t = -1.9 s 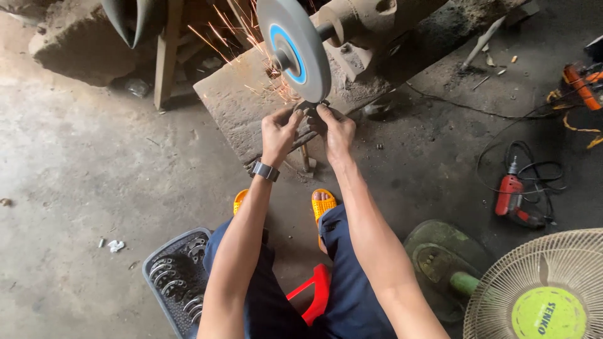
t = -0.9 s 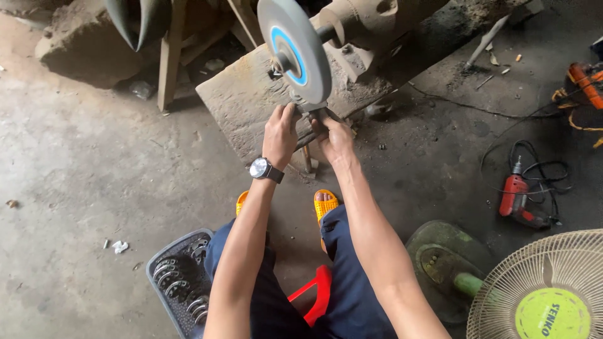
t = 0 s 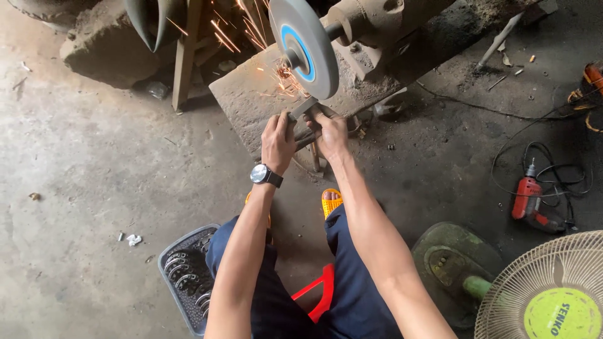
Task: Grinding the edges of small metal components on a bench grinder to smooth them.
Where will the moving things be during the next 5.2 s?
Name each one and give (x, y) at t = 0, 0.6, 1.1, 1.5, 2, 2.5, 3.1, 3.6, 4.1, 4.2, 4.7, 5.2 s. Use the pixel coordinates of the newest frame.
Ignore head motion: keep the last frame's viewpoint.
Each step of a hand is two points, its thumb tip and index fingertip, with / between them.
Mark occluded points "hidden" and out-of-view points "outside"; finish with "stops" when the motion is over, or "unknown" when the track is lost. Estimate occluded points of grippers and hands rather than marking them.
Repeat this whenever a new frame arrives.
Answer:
curved metal brake shoe: (302, 108) (323, 216) outside outside (163, 287) (180, 258) (201, 244) stops
curved metal brake shoe: hidden hidden hidden hidden hidden hidden hidden (372, 198) (379, 198) (384, 196) (352, 144) (309, 105)
left hand: (293, 122)/(289, 115) (323, 219)/(322, 210) (301, 312)/(299, 296) (224, 320)/(215, 313) (201, 275)/(196, 275) (213, 251)/(211, 257) (220, 260)/(214, 260) (205, 266)/(202, 263) (197, 236)/(198, 234) (211, 197)/(213, 195) (345, 165)/(342, 153) (296, 113)/(298, 122)
right hand: (313, 110)/(311, 106) (326, 180)/(319, 183) (306, 266)/(299, 269) (286, 268)/(280, 264) (328, 193)/(324, 187) (324, 184)/(322, 180) (372, 172)/(370, 169) (375, 205)/(380, 203) (377, 200)/(386, 205) (383, 195)/(386, 199) (359, 149)/(369, 133) (316, 106)/(318, 103)

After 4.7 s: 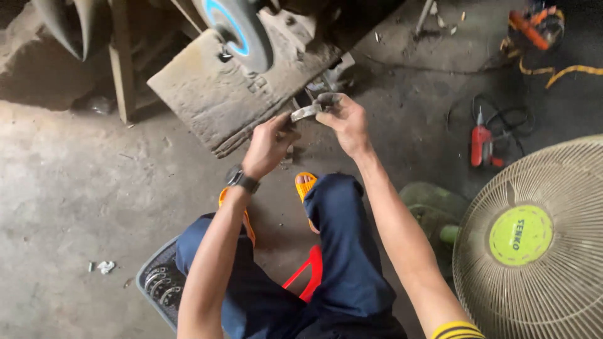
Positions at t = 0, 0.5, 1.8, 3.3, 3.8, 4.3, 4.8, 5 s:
curved metal brake shoe: (305, 112) (256, 83) (245, 76) (249, 79) (227, 85) (236, 78) (238, 78) (247, 77)
left hand: (301, 134)/(296, 122) (243, 92)/(247, 101) (236, 79)/(239, 82) (240, 81)/(242, 85) (218, 99)/(219, 97) (226, 87)/(227, 86) (227, 86)/(229, 84) (236, 80)/(238, 78)
right hand: (313, 116)/(319, 98) (263, 83)/(265, 80) (257, 74)/(256, 77) (261, 71)/(261, 71) (233, 85)/(234, 83) (245, 78)/(246, 78) (248, 77)/(249, 77) (260, 75)/(261, 75)

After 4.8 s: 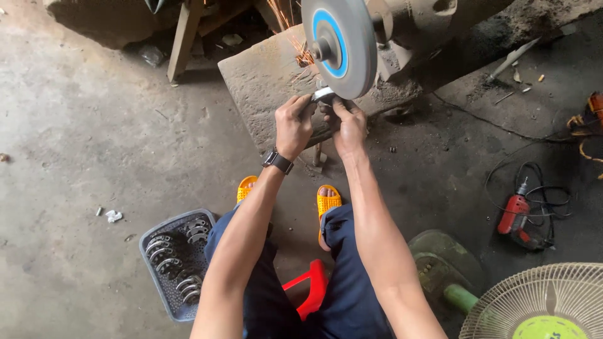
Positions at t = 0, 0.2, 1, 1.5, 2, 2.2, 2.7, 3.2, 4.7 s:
curved metal brake shoe: (323, 94) (333, 96) (328, 100) (322, 95) (323, 95) (320, 93) (311, 91) (326, 97) (317, 93)
left hand: (313, 102)/(315, 101) (324, 99)/(327, 98) (322, 114)/(321, 117) (315, 110)/(317, 110) (317, 107)/(317, 111) (311, 109)/(311, 111) (298, 104)/(298, 106) (322, 110)/(320, 115) (305, 112)/(308, 111)
right hand: (334, 96)/(333, 95) (346, 97)/(346, 97) (339, 97)/(337, 98) (332, 92)/(327, 98) (334, 94)/(329, 97) (326, 91)/(324, 96) (316, 92)/(315, 94) (338, 94)/(337, 93) (325, 94)/(321, 98)

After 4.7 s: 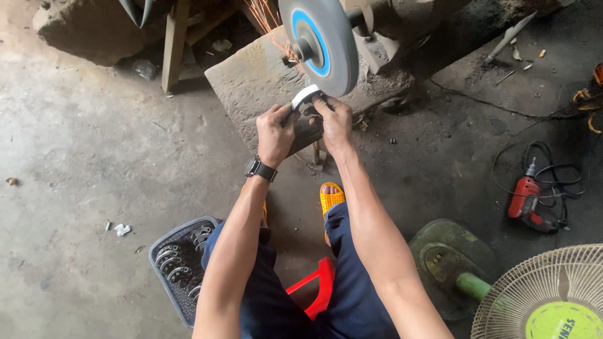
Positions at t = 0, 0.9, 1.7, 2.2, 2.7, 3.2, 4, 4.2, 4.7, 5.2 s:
curved metal brake shoe: (305, 94) (303, 94) (330, 99) (329, 98) (314, 96) (328, 99) (319, 96) (320, 95) (311, 97) (309, 99)
left hand: (295, 114)/(297, 113) (293, 108)/(291, 112) (325, 98)/(324, 101) (323, 98)/(324, 98) (306, 109)/(307, 109) (324, 100)/(324, 100) (312, 105)/(314, 107) (314, 103)/(315, 108) (305, 111)/(307, 118) (293, 114)/(294, 113)
right hand: (313, 94)/(310, 98) (311, 95)/(309, 98) (345, 93)/(344, 91) (343, 93)/(342, 92) (325, 96)/(323, 95) (342, 94)/(343, 93) (329, 94)/(331, 94) (330, 94)/(331, 92) (321, 95)/(321, 93) (315, 101)/(314, 100)

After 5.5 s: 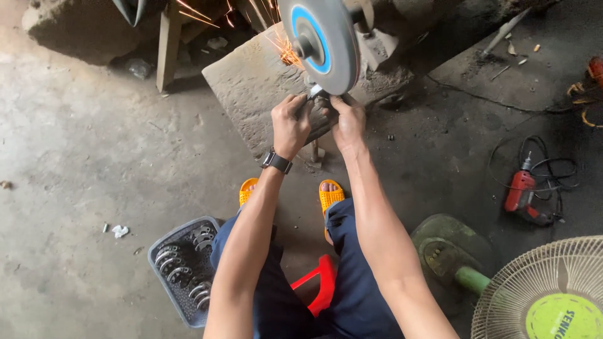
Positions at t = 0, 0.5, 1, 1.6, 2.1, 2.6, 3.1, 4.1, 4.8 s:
curved metal brake shoe: (317, 91) (319, 91) (295, 93) (306, 89) (306, 90) (294, 91) (303, 89) (304, 91) (307, 87)
left hand: (310, 102)/(311, 105) (312, 98)/(312, 102) (281, 108)/(281, 112) (295, 107)/(297, 111) (297, 105)/(298, 108) (282, 107)/(284, 106) (291, 106)/(293, 107) (289, 108)/(292, 106) (294, 102)/(298, 101)
right hand: (329, 90)/(329, 89) (333, 91)/(333, 91) (301, 95)/(300, 93) (314, 90)/(311, 93) (317, 90)/(313, 93) (301, 92)/(299, 92) (311, 90)/(308, 91) (311, 94)/(306, 95) (317, 90)/(311, 92)

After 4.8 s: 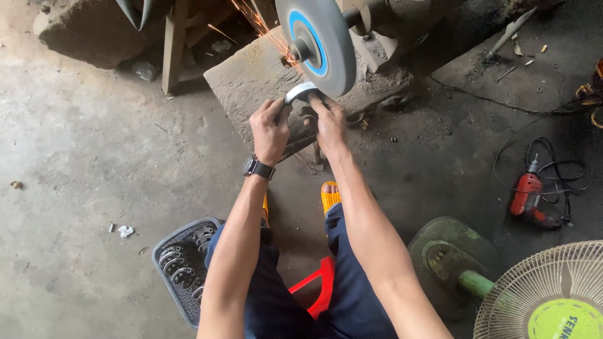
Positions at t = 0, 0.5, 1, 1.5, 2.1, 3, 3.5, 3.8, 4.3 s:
curved metal brake shoe: (301, 90) (291, 94) (297, 91) (301, 92) (312, 100) (315, 103) (307, 105) (323, 102) (315, 101)
left hand: (288, 105)/(291, 104) (278, 108)/(279, 109) (286, 108)/(289, 108) (291, 102)/(293, 104) (301, 112)/(300, 110) (310, 117)/(312, 115) (295, 123)/(297, 121) (306, 108)/(310, 105) (302, 112)/(304, 105)
right hand: (310, 93)/(304, 95) (298, 95)/(295, 94) (306, 93)/(301, 96) (314, 94)/(310, 94) (322, 107)/(318, 103) (331, 98)/(328, 101) (317, 105)/(314, 103) (331, 105)/(328, 100) (327, 103)/(323, 100)

